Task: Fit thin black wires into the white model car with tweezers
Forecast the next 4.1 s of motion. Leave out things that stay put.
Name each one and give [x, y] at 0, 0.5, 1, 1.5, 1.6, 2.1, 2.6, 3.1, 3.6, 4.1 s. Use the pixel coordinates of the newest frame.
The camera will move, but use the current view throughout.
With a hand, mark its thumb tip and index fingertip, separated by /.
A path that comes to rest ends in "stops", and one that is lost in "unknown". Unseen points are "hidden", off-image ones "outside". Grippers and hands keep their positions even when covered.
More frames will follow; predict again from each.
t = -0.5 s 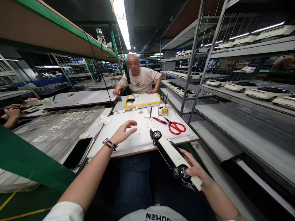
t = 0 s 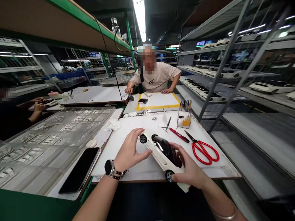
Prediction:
white model car: [164, 157] [149, 147] [150, 141] [148, 143] [148, 143] [149, 140] [149, 140] [148, 142] stops
black metal tweezers: [168, 123] [168, 123] [168, 123] [168, 123] [168, 123] [178, 134] [188, 116] [170, 149] [166, 150] [163, 152]
left hand: [150, 148]/[146, 130] [139, 148]/[135, 143] [145, 129]/[141, 129] [142, 129]/[140, 130] [140, 127]/[138, 129] [139, 131]/[136, 130] [141, 136]/[137, 134] stops
right hand: [173, 176]/[170, 144] [164, 160]/[153, 137] [170, 148]/[154, 135] [166, 149]/[158, 131] [165, 149]/[157, 131] [171, 133]/[176, 128] [178, 116]/[182, 119] [163, 144]/[170, 150] [162, 144]/[169, 150] [159, 145]/[164, 152]

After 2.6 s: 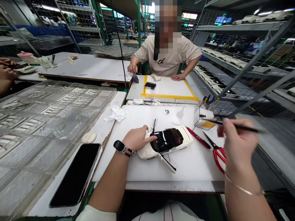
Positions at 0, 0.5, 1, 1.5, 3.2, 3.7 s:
white model car: [165, 142] [164, 145] [163, 145] [163, 145] [172, 143] [171, 143]
black metal tweezers: [236, 126] [197, 162] [192, 161] [189, 164] hidden [262, 141]
left hand: [156, 136]/[147, 130] [156, 135]/[146, 133] [157, 135]/[147, 132] [157, 135]/[147, 133] [173, 147]/[177, 151] [172, 146]/[175, 149]
right hand: [218, 123]/[221, 127] [188, 152]/[195, 161] [187, 153]/[194, 161] [182, 154]/[189, 164] unknown

